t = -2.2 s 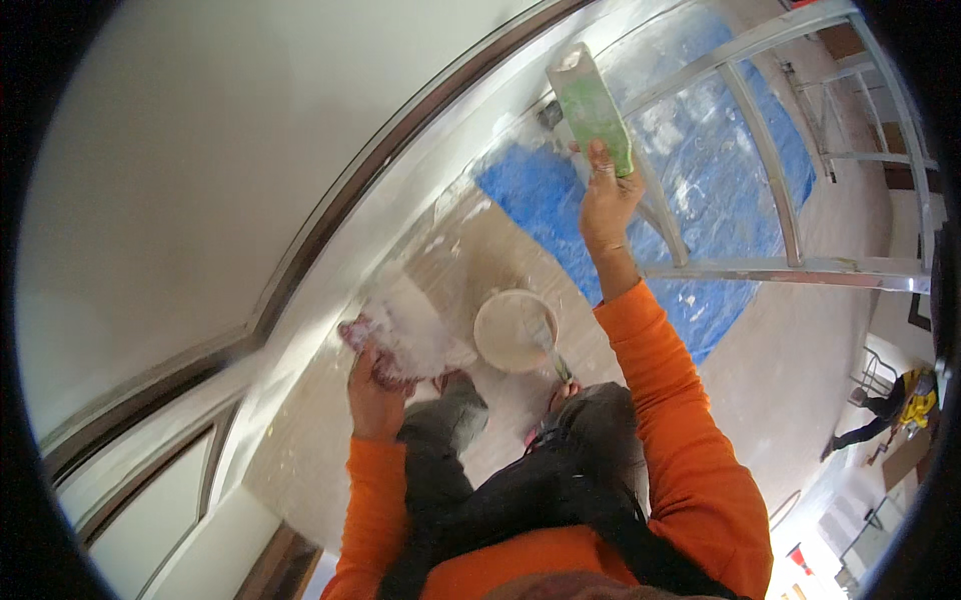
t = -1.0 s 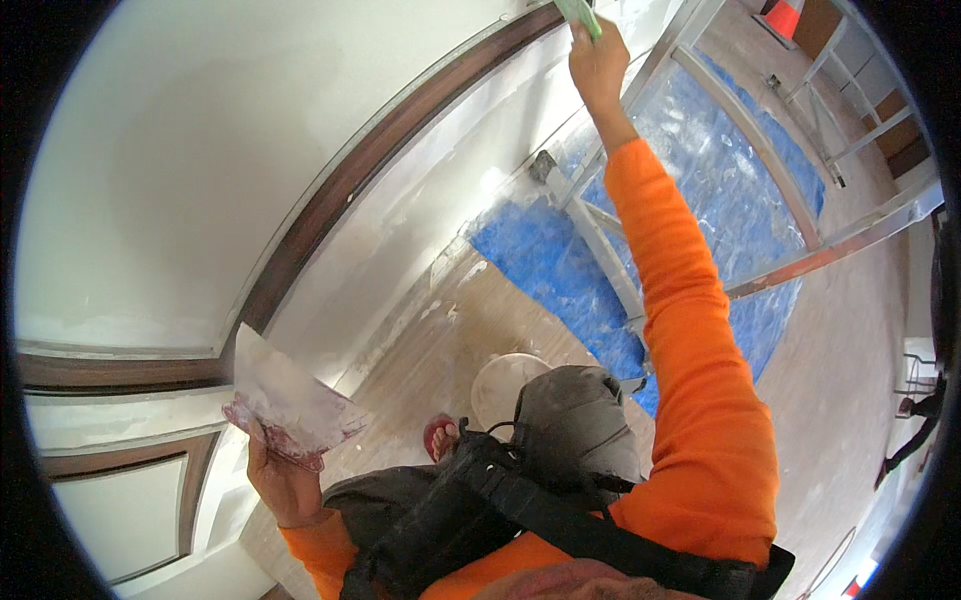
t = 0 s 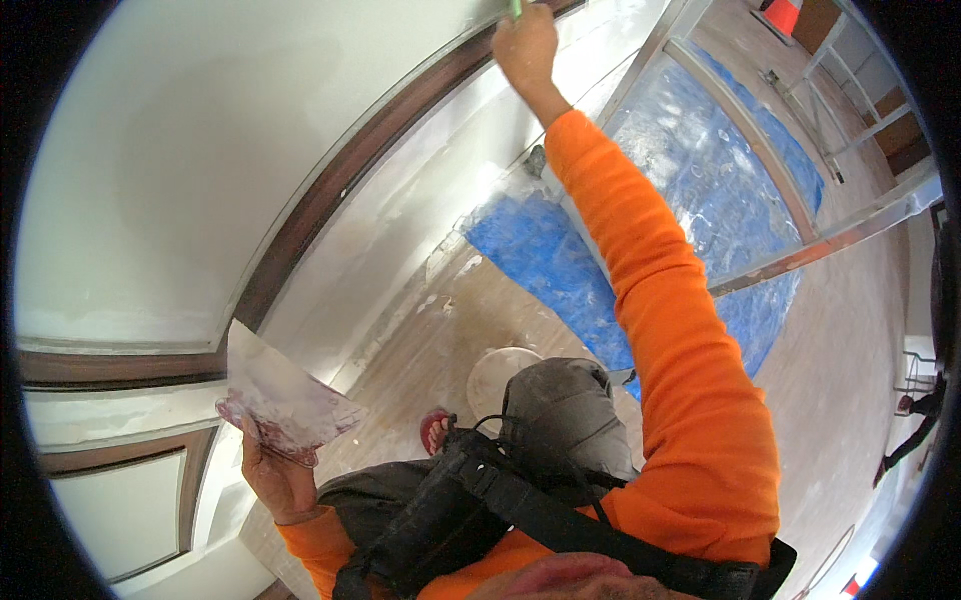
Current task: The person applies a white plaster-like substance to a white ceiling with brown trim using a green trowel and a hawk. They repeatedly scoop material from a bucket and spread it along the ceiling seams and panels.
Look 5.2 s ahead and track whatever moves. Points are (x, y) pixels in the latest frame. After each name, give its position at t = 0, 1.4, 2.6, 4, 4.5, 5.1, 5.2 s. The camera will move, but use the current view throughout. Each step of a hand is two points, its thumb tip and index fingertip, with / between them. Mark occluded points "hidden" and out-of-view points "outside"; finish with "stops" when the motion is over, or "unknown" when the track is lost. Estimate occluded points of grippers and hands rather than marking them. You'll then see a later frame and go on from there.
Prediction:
green plastic scraper: (515, 7) (439, 318) (550, 130) (468, 63) outside (564, 2) (529, 22)
wide red plaster-covered scraper: (282, 396) (345, 323) (296, 375) (300, 373) (292, 380) (288, 392) (289, 392)
left hand: (244, 424)/(254, 393) (303, 340)/(323, 315) (265, 398)/(271, 370) (266, 399)/(274, 368) (256, 410)/(265, 377) stops
right hand: (501, 23)/(511, 2) (493, 309)/(455, 310) (578, 147)/(569, 131) (472, 85)/(475, 76) (620, 6)/(618, 5) (561, 17)/(561, 18) (538, 37)/(541, 31)

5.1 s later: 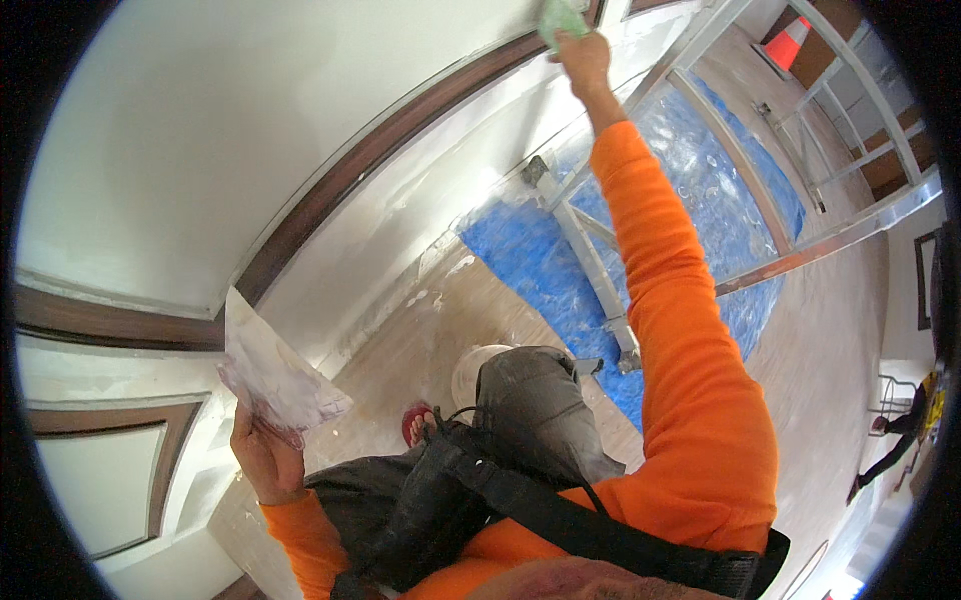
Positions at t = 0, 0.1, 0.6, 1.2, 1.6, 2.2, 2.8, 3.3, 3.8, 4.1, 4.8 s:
green plastic scraper: (562, 18) (527, 35) (600, 10) (611, 11) (584, 21) (613, 17) (552, 28) (470, 73) (498, 53) (437, 99) (534, 31)
wide red plaster-covered scraper: (276, 372) (277, 372) (279, 368) (273, 374) (273, 374) (282, 363) (286, 365) (285, 370) (279, 396) stops
left hand: (240, 393)/(250, 360) (241, 389)/(251, 357) (242, 389)/(251, 357) (238, 397)/(245, 365) (238, 397)/(245, 365) (247, 390)/(258, 360) (249, 387)/(261, 357) (248, 396)/(259, 365) (241, 421)/(250, 389) (241, 418)/(251, 381) (245, 415)/(251, 382)
right hand: (557, 32)/(557, 33) (535, 49)/(537, 44) (594, 14)/(593, 14) (607, 13)/(611, 10) (577, 25)/(580, 19) (601, 23)/(608, 14) (552, 41)/(554, 26) (484, 112)/(476, 80) (500, 85)/(506, 68) (440, 135)/(443, 122) (525, 54)/(530, 50)

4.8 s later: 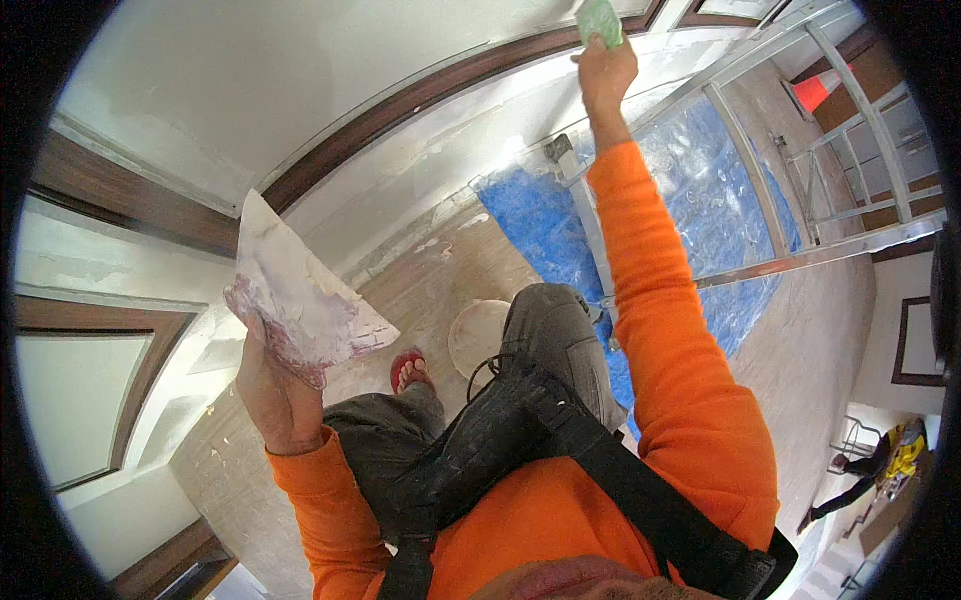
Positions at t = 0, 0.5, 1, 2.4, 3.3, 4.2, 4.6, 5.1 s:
green plastic scraper: (598, 21) (481, 46) (570, 31) (591, 34) (491, 70) (435, 78) (503, 66) (386, 118)
right hand: (585, 38)/(589, 36) (469, 75)/(477, 64) (555, 58)/(566, 37) (583, 51)/(588, 46) (496, 94)/(497, 84) (450, 127)/(440, 91) (492, 103)/(500, 75) (395, 143)/(401, 121)

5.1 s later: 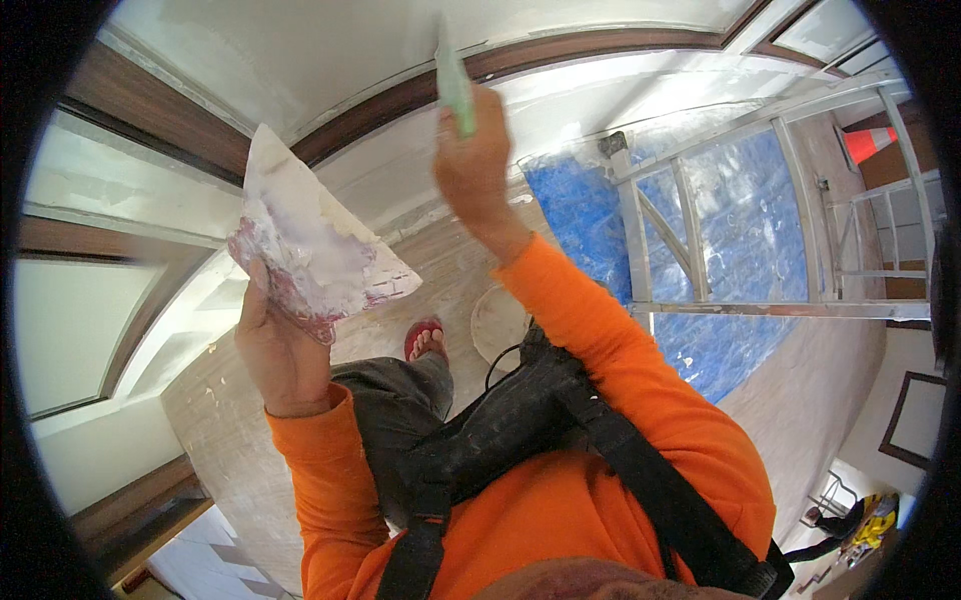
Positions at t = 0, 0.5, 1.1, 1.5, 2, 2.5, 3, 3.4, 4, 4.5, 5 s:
green plastic scraper: (453, 78) (441, 142) (436, 199) (494, 146) (477, 136) (485, 144) (304, 247) (311, 255) (308, 246) (306, 260) (306, 264)
wide red plaster-covered scraper: (312, 243) (309, 238) (320, 225) (289, 240) (288, 240) (305, 226) (262, 238) (256, 232) (253, 219) (253, 230) (251, 232)
left hand: (252, 267)/(267, 228) (256, 261)/(272, 226) (265, 254)/(282, 227) (235, 270)/(250, 229) (236, 271)/(251, 230) (247, 254)/(265, 210) (236, 274)/(246, 232) (229, 282)/(241, 243) (231, 271)/(244, 235) (230, 285)/(241, 246) (230, 287)/(237, 249)
right hand: (459, 105)/(469, 84) (457, 167)/(451, 139) (483, 202)/(465, 192) (503, 142)/(501, 112) (486, 133)/(488, 113) (509, 131)/(500, 122) (366, 298)/(317, 279) (501, 79)/(503, 64) (456, 122)/(459, 117) (476, 103)/(483, 78) (452, 132)/(447, 101)

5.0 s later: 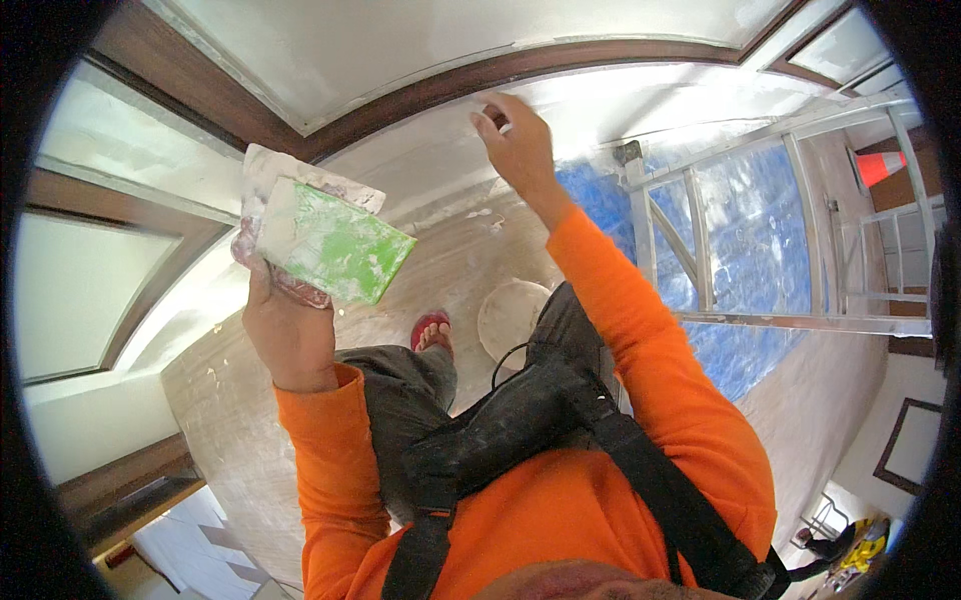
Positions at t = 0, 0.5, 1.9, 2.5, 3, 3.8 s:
green plastic scraper: (333, 240) (330, 237) (561, 102) (562, 92) (494, 70) (531, 80)
wide red plaster-covered scraper: (282, 204) (293, 205) (317, 187) (308, 197) (307, 195) (314, 189)
left hand: (257, 254)/(266, 220) (269, 240)/(283, 210) (276, 221)/(282, 189) (260, 232)/(271, 200) (257, 230)/(270, 196) (267, 217)/(277, 188)
right hand: (480, 129)/(477, 100) (404, 257)/(364, 249) (571, 144)/(572, 118) (571, 127)/(573, 97) (487, 102)/(498, 72) (554, 123)/(546, 91)

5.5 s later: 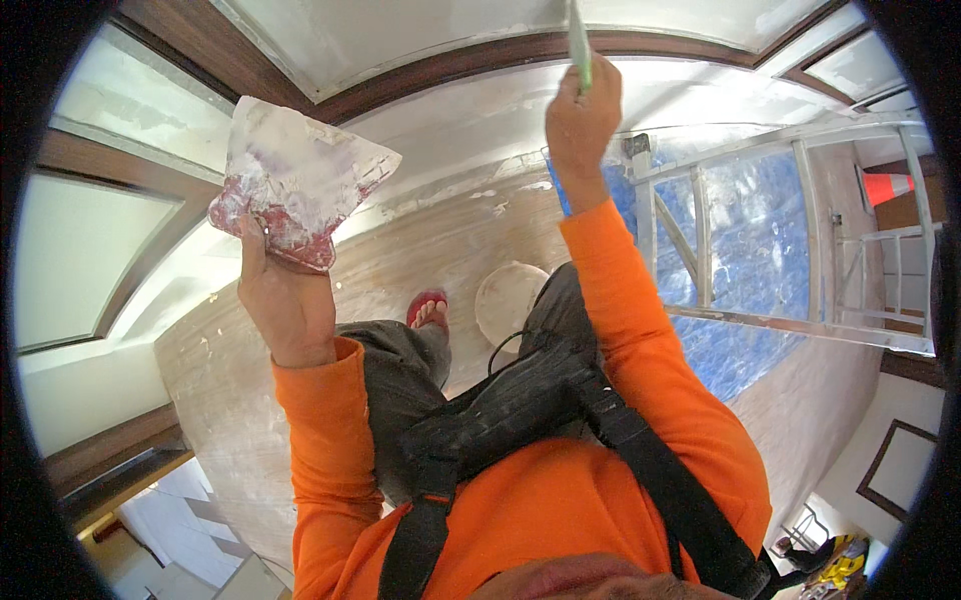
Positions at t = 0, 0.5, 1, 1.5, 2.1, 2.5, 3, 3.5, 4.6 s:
green plastic scraper: (580, 45) (552, 65) (563, 74) (454, 69) (684, 47) (544, 42) (719, 42) (489, 55) (775, 69)
wide red plaster-covered scraper: (297, 180) hidden hidden hidden (286, 188) (297, 182) (300, 180) (305, 171) (270, 197)
right hand: (567, 76)/(579, 50) (565, 102)/(561, 68) (569, 110)/(570, 74) (445, 96)/(458, 65) (678, 65)/(679, 60) (529, 71)/(542, 51) (709, 55)/(718, 52) (485, 83)/(500, 61) (770, 71)/(772, 70)

